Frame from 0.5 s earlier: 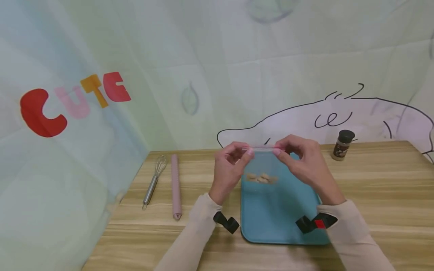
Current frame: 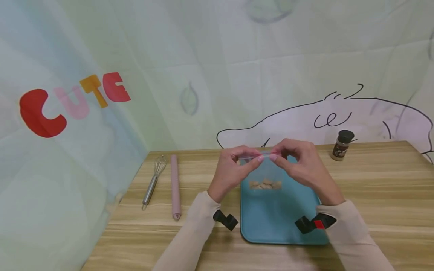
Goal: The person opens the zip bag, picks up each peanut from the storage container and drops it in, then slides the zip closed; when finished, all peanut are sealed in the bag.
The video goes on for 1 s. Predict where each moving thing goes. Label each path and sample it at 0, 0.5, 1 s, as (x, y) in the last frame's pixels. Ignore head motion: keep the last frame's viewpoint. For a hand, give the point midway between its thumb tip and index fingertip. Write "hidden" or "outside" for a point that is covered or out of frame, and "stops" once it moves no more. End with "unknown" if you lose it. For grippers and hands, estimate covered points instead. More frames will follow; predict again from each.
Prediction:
right hand: (262, 156) (256, 161) (256, 163)

